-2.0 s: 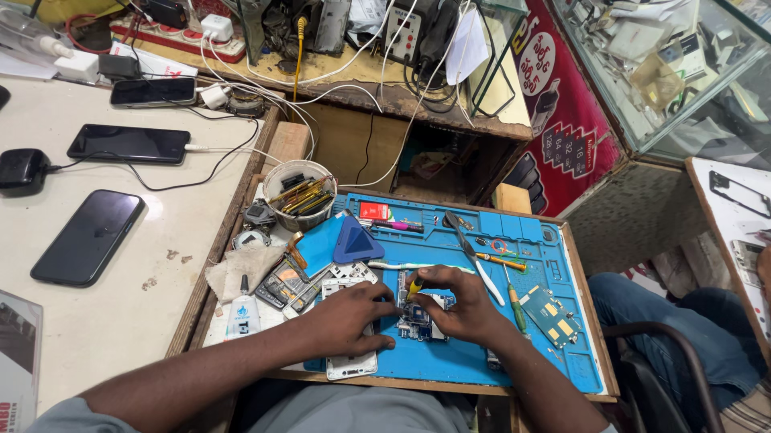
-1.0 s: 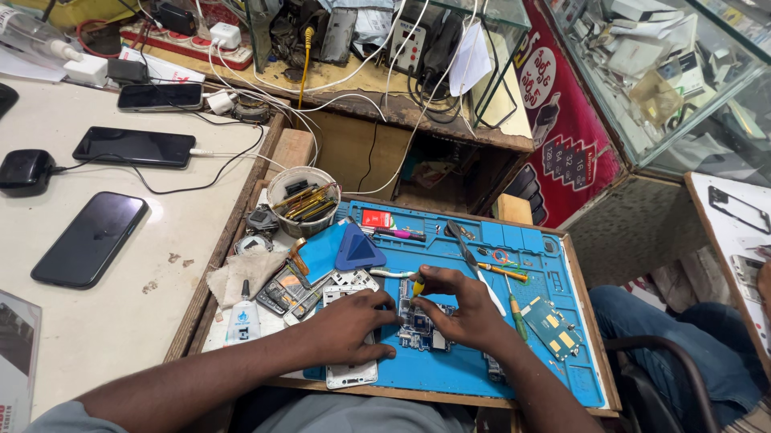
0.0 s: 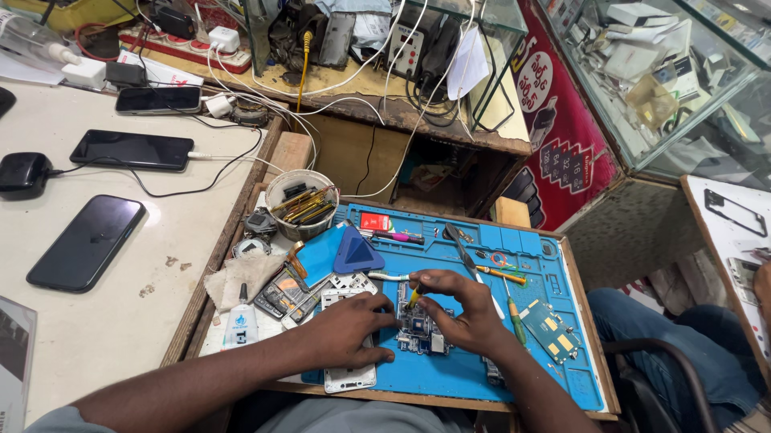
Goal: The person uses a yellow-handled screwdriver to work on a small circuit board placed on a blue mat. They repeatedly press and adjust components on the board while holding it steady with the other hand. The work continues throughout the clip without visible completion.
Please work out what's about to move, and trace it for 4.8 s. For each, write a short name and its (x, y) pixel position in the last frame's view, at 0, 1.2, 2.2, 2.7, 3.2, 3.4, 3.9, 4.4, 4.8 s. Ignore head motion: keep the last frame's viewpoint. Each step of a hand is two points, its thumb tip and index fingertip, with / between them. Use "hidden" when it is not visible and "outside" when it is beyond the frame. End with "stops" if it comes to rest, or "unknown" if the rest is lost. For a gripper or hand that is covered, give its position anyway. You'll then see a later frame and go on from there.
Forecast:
right hand: (421, 305)/(425, 279) (421, 308)/(429, 280) (418, 315)/(423, 283) (413, 318)/(425, 281) (414, 318)/(423, 285) (420, 316)/(421, 284) (416, 317)/(420, 286) stops

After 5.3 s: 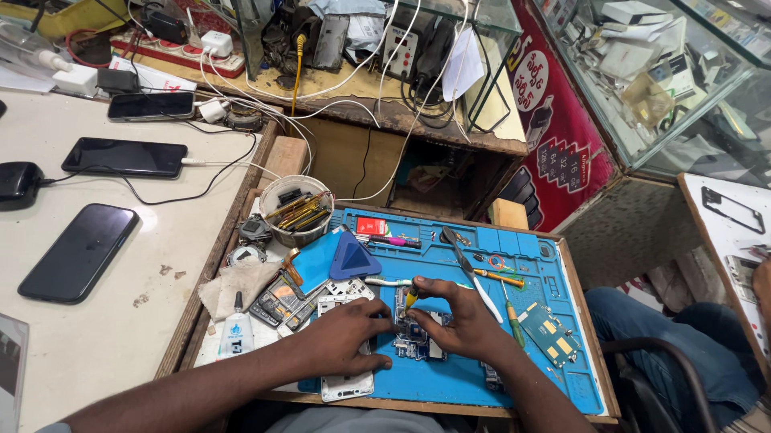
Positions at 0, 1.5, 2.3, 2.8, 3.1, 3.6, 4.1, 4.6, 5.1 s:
yellow-handled screwdriver: (410, 298) (421, 304) (420, 309) (421, 310) (444, 305) (456, 315) (460, 308) (453, 312) (452, 317)
small blue circuit board: (417, 337) (437, 331) (437, 331) (437, 331) (450, 336) (452, 345) (456, 336) (449, 340) (441, 349)
left hand: (388, 368)/(394, 330) (425, 203)/(426, 188) (420, 229)/(408, 225) (408, 295)/(424, 275) (403, 352)/(415, 326) (426, 388)/(420, 332) (425, 385)/(420, 313) (421, 386)/(420, 319) (417, 392)/(417, 325)
right hand: (414, 320)/(417, 280) (419, 318)/(426, 289) (414, 324)/(421, 292) (429, 332)/(419, 288) (443, 324)/(449, 286) (450, 329)/(473, 294) (451, 325)/(474, 293) (447, 327)/(468, 291) (447, 332)/(466, 292)

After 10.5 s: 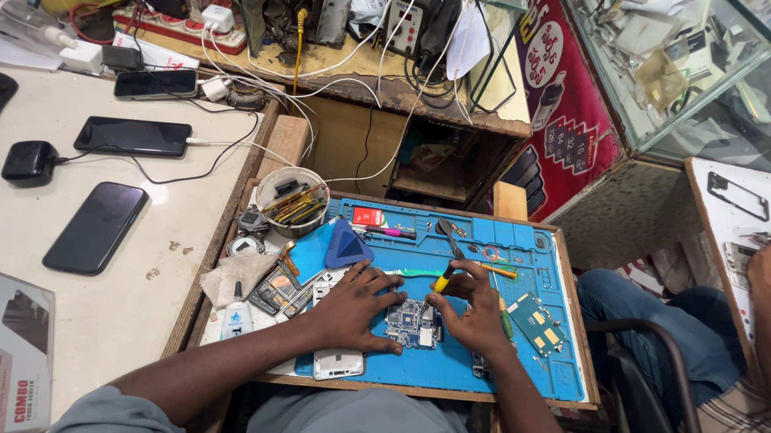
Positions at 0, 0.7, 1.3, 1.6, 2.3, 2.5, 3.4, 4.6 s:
yellow-handled screwdriver: (441, 284) (446, 283) (423, 325) (430, 325) (414, 349) (412, 353) (427, 288) (422, 292)
left hand: (397, 354)/(401, 296) (397, 355)/(401, 296) (418, 375)/(427, 305) (394, 356)/(426, 303) (403, 359)/(416, 324) (399, 361)/(416, 327) (387, 338)/(390, 300) (386, 339)/(389, 302)
right hand: (435, 296)/(455, 263) (437, 293)/(465, 266) (429, 343)/(432, 267) (434, 343)/(440, 259) (419, 365)/(416, 274) (421, 367)/(415, 278) (419, 301)/(446, 270) (418, 303)/(444, 274)

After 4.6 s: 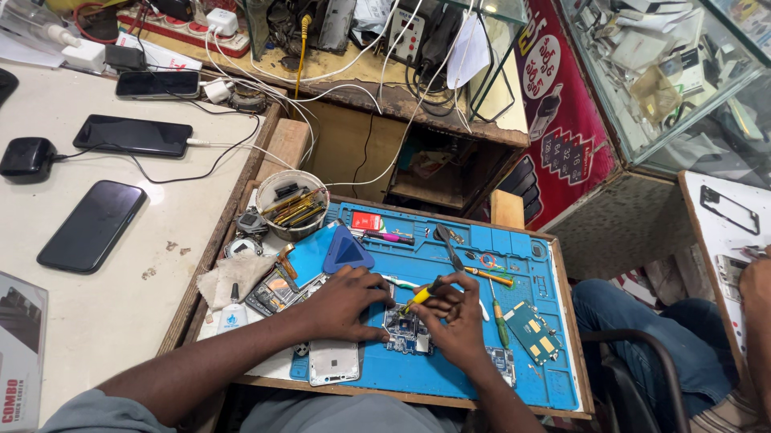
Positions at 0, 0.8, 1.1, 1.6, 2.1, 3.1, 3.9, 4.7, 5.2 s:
yellow-handled screwdriver: (422, 296) (422, 295) (422, 295) (434, 287) (425, 306) (421, 316) (442, 313) (432, 296) (433, 292)
left hand: (385, 342)/(388, 306) (384, 342)/(387, 306) (384, 342)/(388, 306) (384, 342)/(387, 307) (418, 379)/(441, 367) (423, 374)/(418, 343) (424, 397)/(452, 369) (392, 350)/(393, 304) (392, 353)/(391, 307)
right hand: (417, 307)/(443, 278) (418, 307)/(444, 278) (419, 306)/(445, 277) (428, 297)/(457, 274) (416, 323)/(453, 295) (412, 329)/(450, 312) (427, 324)/(474, 317) (424, 305)/(451, 279) (427, 303)/(454, 275)

